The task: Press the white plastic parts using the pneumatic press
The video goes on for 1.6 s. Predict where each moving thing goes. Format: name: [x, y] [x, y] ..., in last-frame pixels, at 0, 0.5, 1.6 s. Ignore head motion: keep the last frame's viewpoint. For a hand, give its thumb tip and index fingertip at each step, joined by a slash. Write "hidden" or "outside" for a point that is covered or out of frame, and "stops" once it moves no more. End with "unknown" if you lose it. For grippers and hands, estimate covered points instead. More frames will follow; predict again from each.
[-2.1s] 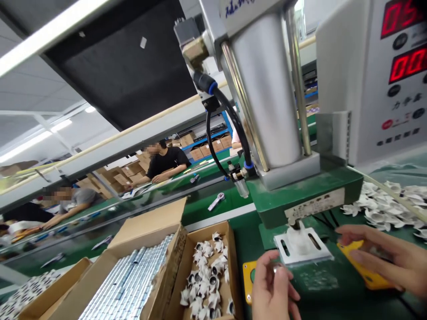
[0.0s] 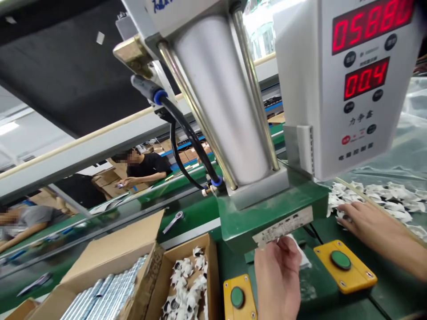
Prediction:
white plastic part: [343, 214] hidden [280, 251]
left hand: [271, 232]/[275, 236] [241, 275]/[247, 274] [253, 290]/[262, 288]

